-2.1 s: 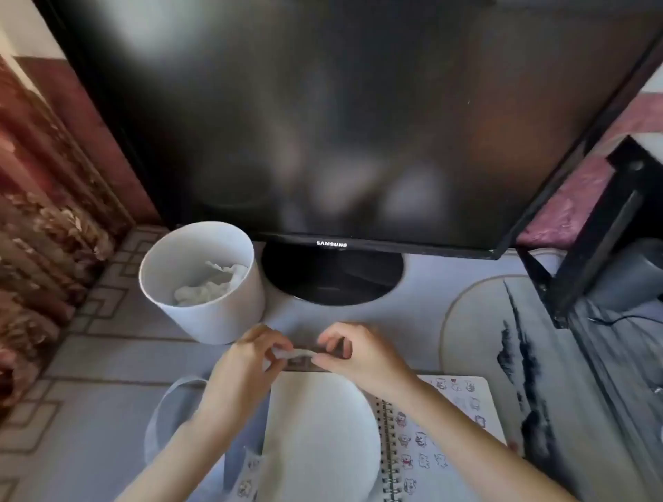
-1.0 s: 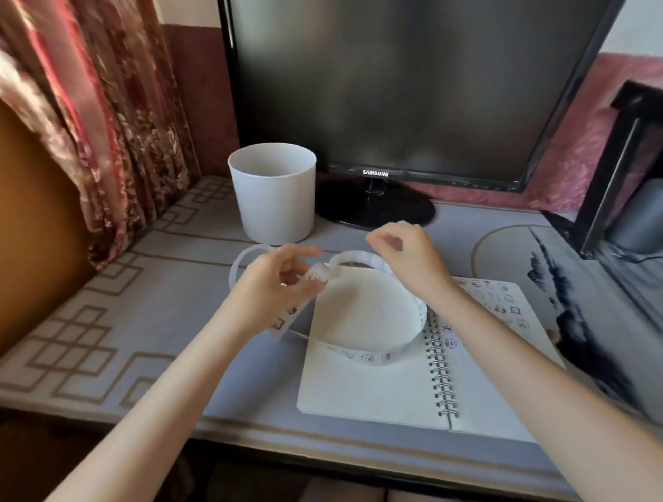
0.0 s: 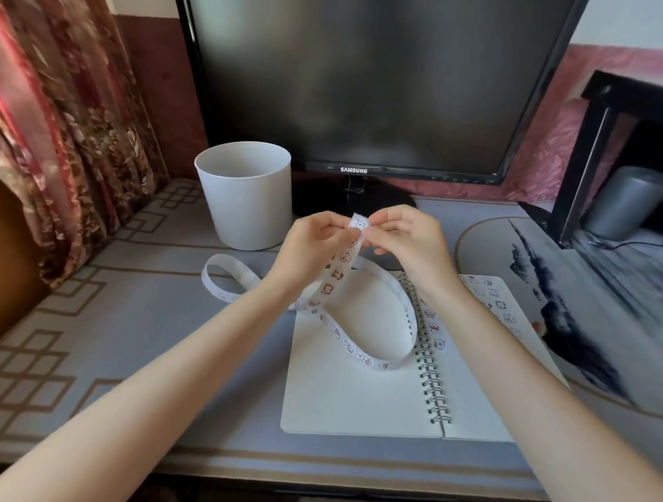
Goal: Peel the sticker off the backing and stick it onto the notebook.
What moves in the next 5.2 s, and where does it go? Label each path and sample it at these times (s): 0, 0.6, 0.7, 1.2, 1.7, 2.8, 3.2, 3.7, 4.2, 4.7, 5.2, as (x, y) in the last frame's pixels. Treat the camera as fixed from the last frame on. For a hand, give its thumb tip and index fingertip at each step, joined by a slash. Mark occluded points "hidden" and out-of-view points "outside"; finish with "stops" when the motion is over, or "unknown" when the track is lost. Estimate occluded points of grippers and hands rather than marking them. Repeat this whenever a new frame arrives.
long white sticker backing strip: (334, 331) (342, 327) (341, 327) (342, 326) (339, 328) (339, 330) (348, 341) stops
round cartoon sticker: (358, 221) (360, 234) (360, 234) (366, 236) (364, 236) (403, 250) (455, 329) (462, 342) stops
round cartoon sticker: (345, 257) (357, 268) (355, 267) (357, 269) (359, 269) (360, 276) (372, 287) (372, 291) stops
round cartoon sticker: (337, 274) (353, 285) (351, 285) (355, 288) (356, 287) (356, 294) hidden hidden hidden hidden hidden
round cartoon sticker: (327, 289) (344, 299) (342, 299) hidden hidden hidden hidden hidden hidden hidden hidden
left hand: (358, 229)/(362, 229) (363, 244)/(366, 239) (364, 245)/(366, 241) (367, 249)/(369, 240) (365, 246)/(370, 239) (369, 253)/(369, 254) (382, 262)/(378, 267) (383, 265)/(380, 270) stops
right hand: (365, 231)/(369, 221) (366, 239)/(368, 232) (367, 239)/(369, 233) (368, 237)/(367, 236) (367, 236)/(365, 237) (406, 250)/(408, 251) (454, 324)/(455, 325) (461, 336)/(460, 336) (458, 339)/(458, 338) stops

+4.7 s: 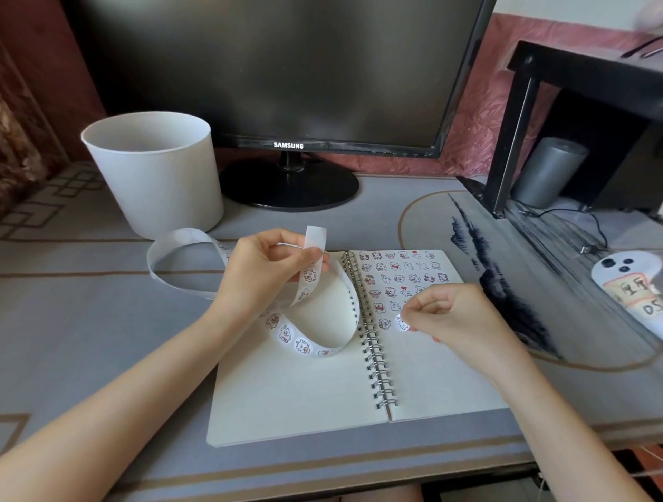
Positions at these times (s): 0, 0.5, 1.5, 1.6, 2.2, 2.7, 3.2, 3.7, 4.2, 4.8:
round cartoon sticker: hidden hidden hidden hidden hidden (319, 246) (326, 246) (329, 257) (342, 255) (421, 318)
round cartoon sticker: (310, 275) (310, 276) (312, 275) (311, 274) (320, 273) (317, 265) (333, 264) (337, 275) (333, 278) (332, 280)
left hand: (321, 246)/(319, 251) (323, 247)/(319, 251) (323, 248)/(320, 251) (322, 247)/(319, 250) (329, 245)/(325, 249) (318, 243)/(324, 240) (321, 238)/(335, 245) (320, 243)/(329, 255) (318, 246)/(323, 265) (320, 249)/(323, 266)
right hand: (399, 317)/(400, 318) (400, 317)/(402, 320) (393, 324)/(406, 310) (398, 323)/(406, 311) (394, 290)/(396, 292) (321, 245)/(327, 235) (335, 243)/(329, 236) (335, 257)/(333, 254) (346, 253)/(348, 257) (419, 314)/(421, 313)

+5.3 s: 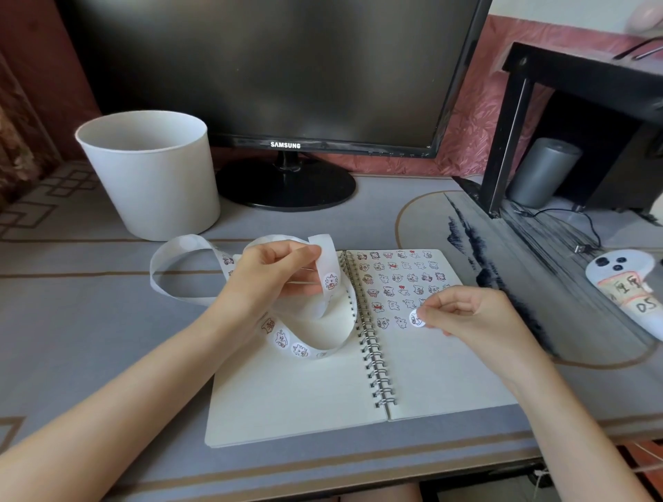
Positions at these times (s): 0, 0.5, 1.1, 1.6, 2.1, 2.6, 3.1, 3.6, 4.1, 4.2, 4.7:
round cartoon sticker: (331, 281) (330, 280) (332, 283) (333, 283) (333, 284) (335, 282) (330, 266) (341, 262) (338, 268) stops
left hand: (319, 248)/(321, 266) (320, 247)/(324, 263) (322, 250)/(324, 266) (321, 251)/(324, 267) (322, 250)/(326, 266) (323, 250)/(328, 264) (312, 238)/(322, 250) (329, 248)/(333, 261) (330, 257)/(337, 265) stops
right hand: (415, 314)/(418, 314) (411, 316)/(417, 314) (414, 316)/(423, 307) (415, 306)/(423, 303) (409, 318)/(422, 306) (415, 282)/(415, 286) (336, 272)/(340, 260) (339, 267)/(347, 251) (341, 265)/(344, 257) stops

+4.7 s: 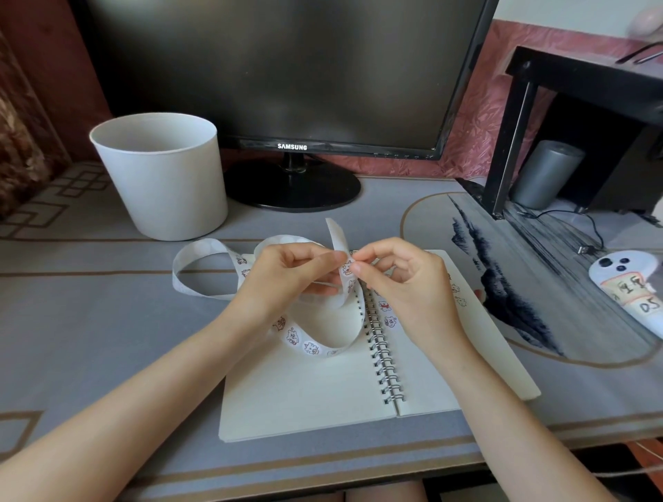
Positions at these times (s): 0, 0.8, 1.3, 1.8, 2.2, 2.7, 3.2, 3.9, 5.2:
round cartoon sticker: (346, 267) (342, 273) (413, 283) (441, 315) (441, 316) (439, 316) (438, 316) (438, 316) hidden
round cartoon sticker: hidden hidden hidden (345, 293) (346, 292) (346, 292) (347, 293) (348, 293) (355, 283)
left hand: (342, 256)/(347, 265) (337, 256)/(335, 275) (337, 255)/(336, 274) (338, 255)/(335, 274) (339, 254)/(336, 274) (340, 255)/(335, 275) (340, 257)/(336, 275) (340, 257)/(337, 275) (338, 244)/(344, 273)
right hand: (352, 265)/(353, 260) (347, 271)/(350, 272) (414, 278)/(415, 279) (437, 309)/(439, 306) (436, 310)/(439, 309) (434, 312)/(439, 310) (432, 314)/(439, 311) (428, 311)/(441, 302) (355, 280)/(359, 270)

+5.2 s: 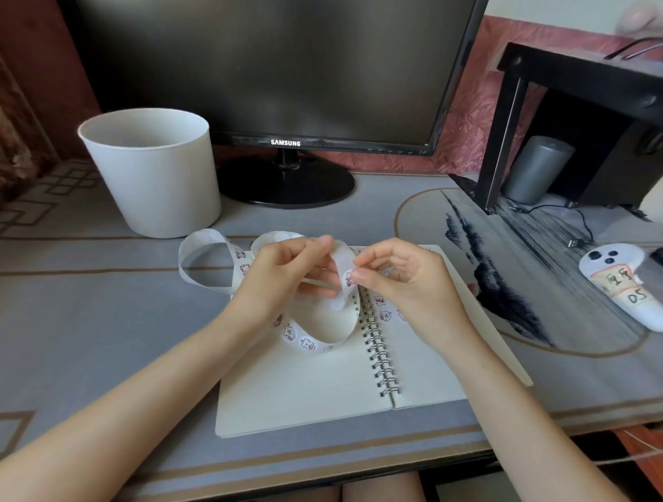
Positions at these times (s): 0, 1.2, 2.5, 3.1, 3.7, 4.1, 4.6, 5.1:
round cartoon sticker: (350, 277) (351, 273) (347, 274) (424, 292) (451, 307) stops
left hand: (333, 239)/(339, 268) (343, 262)/(349, 270) stops
right hand: (350, 275)/(354, 264) (352, 269)/(357, 264) (351, 271)/(352, 274) (422, 285)/(426, 285) (446, 299)/(447, 299) (444, 301)/(447, 300) (440, 304)/(447, 303) (453, 300)/(456, 295)

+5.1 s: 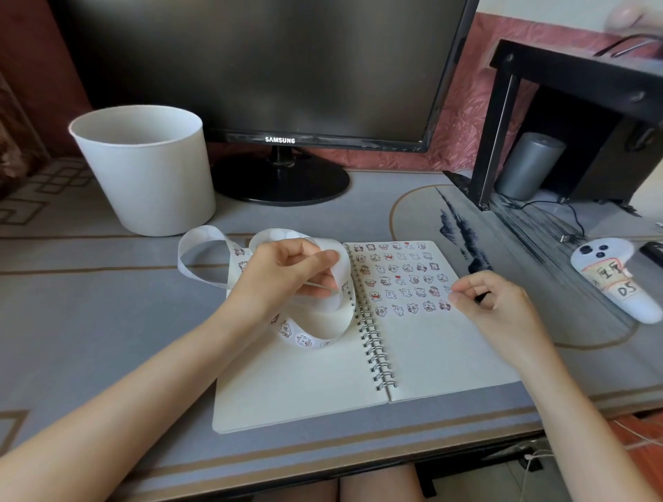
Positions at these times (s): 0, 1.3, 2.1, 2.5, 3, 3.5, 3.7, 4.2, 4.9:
round cartoon sticker: (345, 288) (348, 283) (350, 271) (352, 274) (363, 275) (459, 298) stops
left hand: (338, 254)/(332, 269) (335, 247)/(331, 267) (344, 263)/(349, 266) (348, 260)/(351, 265) (335, 256)/(339, 265) stops
right hand: (448, 295)/(450, 290) (363, 274)/(366, 261) (354, 270)/(353, 261) (352, 271)/(354, 266) (367, 273)/(372, 273) (458, 289)/(458, 291) (458, 291)/(459, 293) (457, 293)/(458, 295) (451, 297)/(457, 295)

